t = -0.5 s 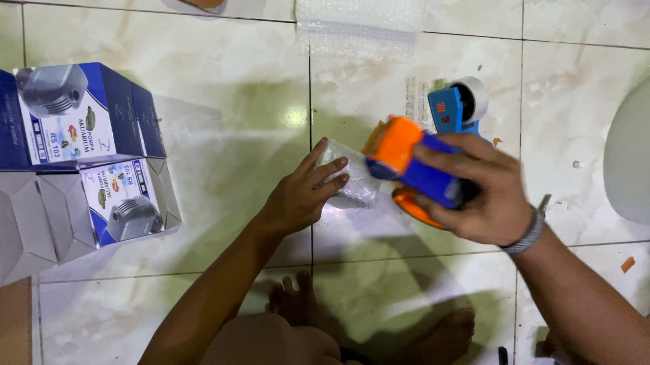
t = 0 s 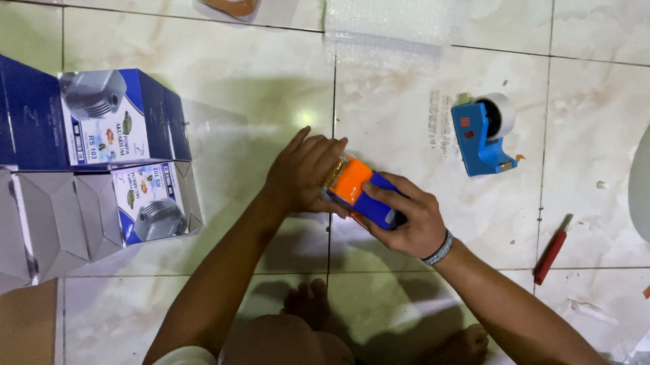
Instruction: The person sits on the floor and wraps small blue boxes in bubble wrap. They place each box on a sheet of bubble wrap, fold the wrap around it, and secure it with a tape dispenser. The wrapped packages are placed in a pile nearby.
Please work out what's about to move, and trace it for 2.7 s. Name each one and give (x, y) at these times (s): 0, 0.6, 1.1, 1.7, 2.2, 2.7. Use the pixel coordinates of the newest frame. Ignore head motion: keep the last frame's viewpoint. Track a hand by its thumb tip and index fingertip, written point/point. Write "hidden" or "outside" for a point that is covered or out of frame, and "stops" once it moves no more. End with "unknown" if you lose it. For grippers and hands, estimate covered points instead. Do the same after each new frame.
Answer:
blue and orange handheld tape dispenser: (364, 194) (366, 197) (417, 209) (368, 206) (390, 205) (399, 214)
small bubble-wrapped box: (327, 182) (294, 159) (364, 196) (312, 182) (349, 189) (347, 195)
left hand: (349, 228)/(348, 147) (333, 210)/(357, 159) (376, 220)/(378, 173) (315, 204)/(316, 146) (350, 226)/(358, 161) (347, 204)/(340, 160)
right hand: (363, 220)/(364, 190) (368, 216)/(365, 194) (420, 233)/(410, 201) (364, 221)/(361, 196) (383, 226)/(378, 195) (416, 232)/(397, 211)

